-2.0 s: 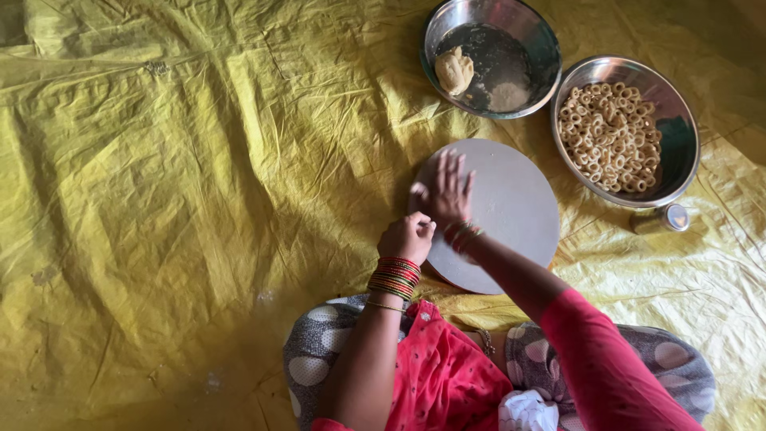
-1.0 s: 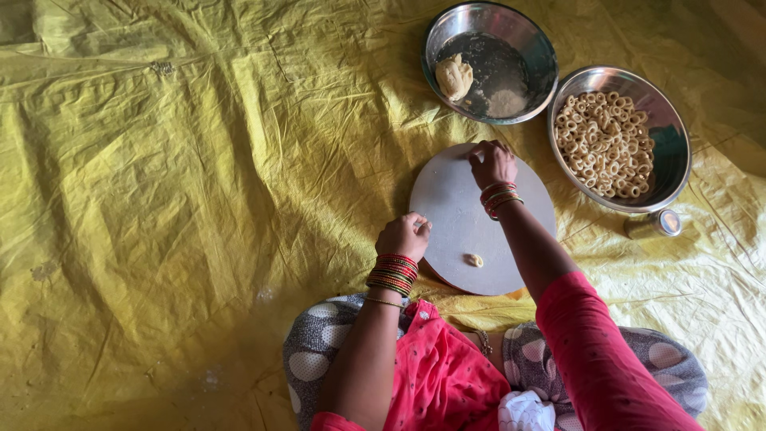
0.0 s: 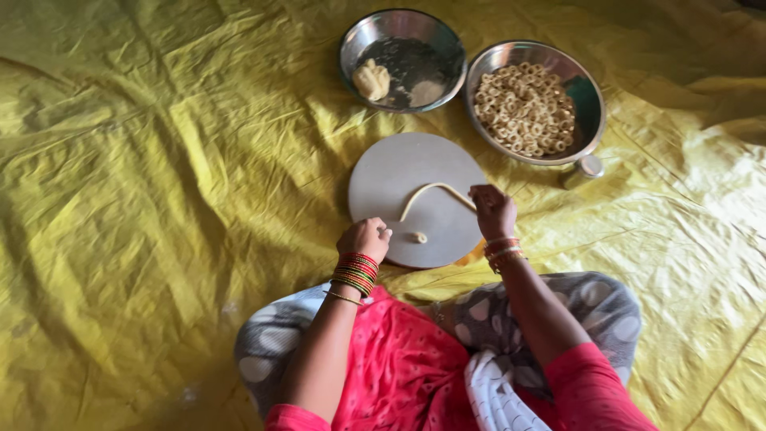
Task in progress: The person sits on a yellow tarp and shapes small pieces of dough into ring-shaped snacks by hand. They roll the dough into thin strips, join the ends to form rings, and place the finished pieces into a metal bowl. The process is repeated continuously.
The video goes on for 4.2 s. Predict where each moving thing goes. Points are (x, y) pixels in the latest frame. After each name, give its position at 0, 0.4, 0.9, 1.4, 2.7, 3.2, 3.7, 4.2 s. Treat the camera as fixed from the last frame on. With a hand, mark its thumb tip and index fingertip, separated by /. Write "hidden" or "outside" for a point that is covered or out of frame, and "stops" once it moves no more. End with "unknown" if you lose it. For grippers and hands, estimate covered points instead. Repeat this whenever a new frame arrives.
thin dough strip: (440, 186) (438, 180) (434, 170) (463, 176) (446, 167) (451, 159) (452, 159) (457, 155)
left hand: (388, 230)/(383, 229) (395, 216)/(384, 208) (397, 218)/(394, 218) (401, 208)/(399, 205) (404, 199)/(399, 183) (404, 201)/(404, 183) (399, 205)/(408, 186) (393, 207)/(392, 184)
right hand: (474, 189)/(471, 186) (481, 180)/(479, 177) (443, 191)/(443, 184) (414, 212)/(411, 200) (408, 212)/(404, 209) (408, 211)/(404, 206) (408, 212)/(405, 208) (413, 209)/(410, 201)

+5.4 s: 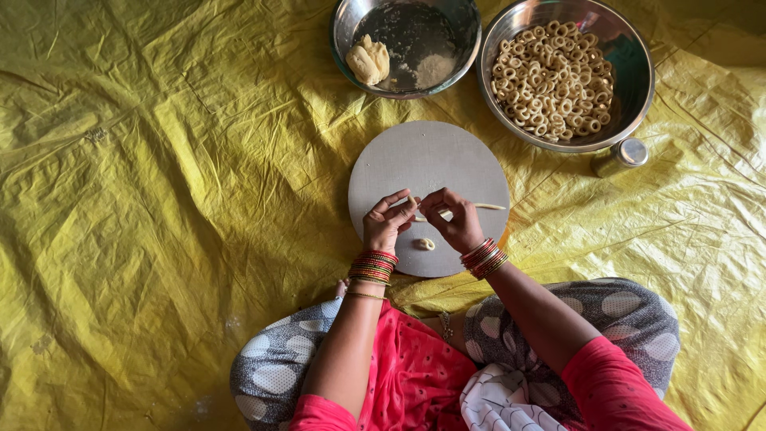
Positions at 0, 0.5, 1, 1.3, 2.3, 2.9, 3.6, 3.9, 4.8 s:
small dough ring: (414, 201) (415, 199) (416, 199) (420, 198) (413, 199) (419, 202) (420, 208) (420, 209) (546, 138)
right hand: (425, 211)/(426, 203) (428, 208)/(426, 202) (427, 212)/(426, 204) (429, 209)/(428, 202) (439, 196)/(436, 183) (437, 194)/(428, 186) (432, 202)/(426, 200) (432, 201)/(426, 197) (540, 139)/(543, 124)

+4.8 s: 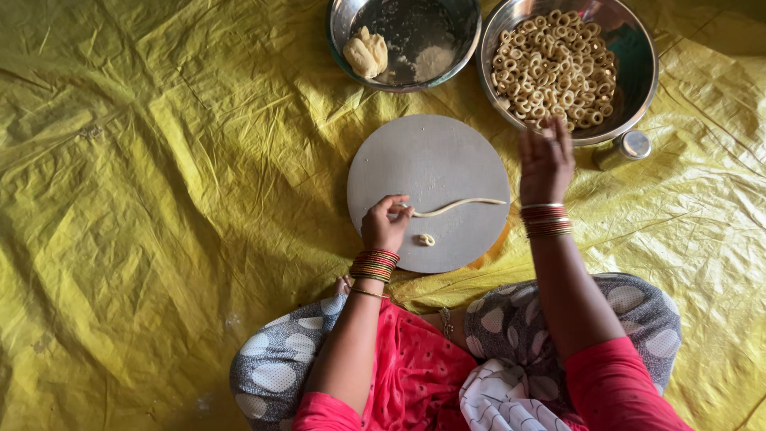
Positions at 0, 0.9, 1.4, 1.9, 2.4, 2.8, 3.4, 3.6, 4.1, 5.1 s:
thin dough strip: (456, 204) (442, 213) (426, 198) (429, 211) (426, 211) (425, 210) (429, 213) (434, 215) (436, 214) (403, 197)
left hand: (412, 209)/(408, 199) (408, 216)/(405, 218) (406, 206)/(409, 197) (400, 195)/(404, 190) (402, 196)/(401, 188) (406, 196)/(407, 188) (408, 207)/(418, 191) (405, 209)/(418, 195) (404, 212)/(415, 192) (418, 210)/(412, 194)
right hand: (540, 134)/(543, 118) (441, 195)/(438, 174) (432, 201)/(427, 192) (418, 217)/(416, 203) (418, 214)/(417, 200) (417, 214)/(415, 203) (419, 211)/(414, 206) (420, 214)/(415, 209) (418, 214)/(416, 206) (430, 199)/(424, 184)

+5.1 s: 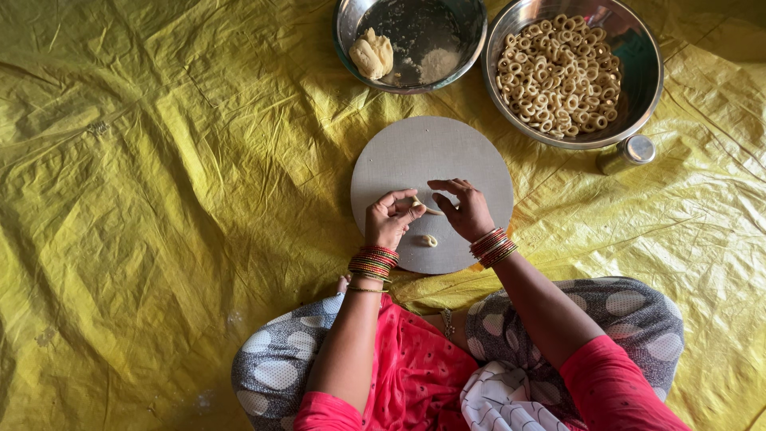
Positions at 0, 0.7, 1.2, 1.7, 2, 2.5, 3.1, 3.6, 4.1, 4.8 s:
left hand: (423, 208)/(417, 192) (410, 198)/(414, 183) (416, 205)/(415, 187) (413, 198)/(412, 184) (418, 202)/(412, 184) (415, 197)/(414, 187) (417, 200)/(413, 186) (418, 204)/(413, 188) stops
right hand: (435, 198)/(430, 182) (433, 196)/(421, 193) (434, 201)/(427, 199) (434, 202)/(427, 197) (433, 202)/(427, 197) (430, 204)/(423, 201) (427, 208)/(420, 201) (430, 202)/(423, 193) (431, 201)/(425, 196) (429, 206)/(425, 201)

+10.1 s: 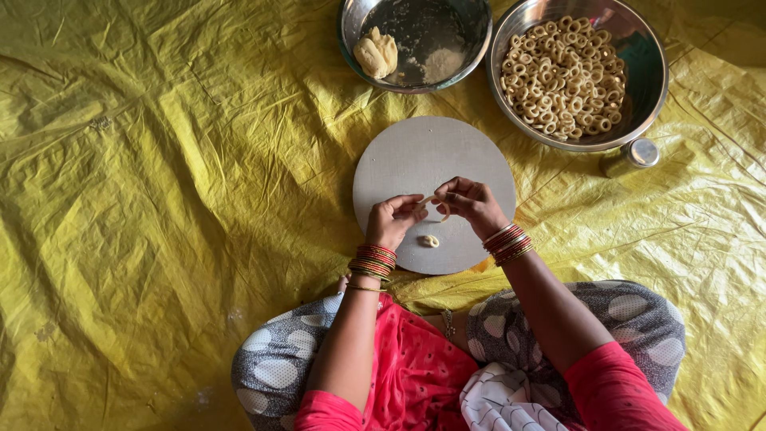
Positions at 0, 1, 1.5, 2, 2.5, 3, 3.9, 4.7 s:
small dough ring: hidden hidden hidden hidden (401, 196) (412, 198) (419, 199) (421, 199)
left hand: (424, 213)/(423, 203) (410, 195)/(406, 183) (416, 199)/(416, 185) (409, 204)/(421, 191) (400, 201)/(399, 176) (416, 204)/(408, 183) stops
right hand: (442, 195)/(438, 195) (428, 210)/(421, 205) (428, 209)/(419, 203) (428, 211)/(420, 209) (433, 205)/(425, 196) (437, 203)/(438, 182) (433, 196)/(421, 191) (432, 201)/(426, 194)

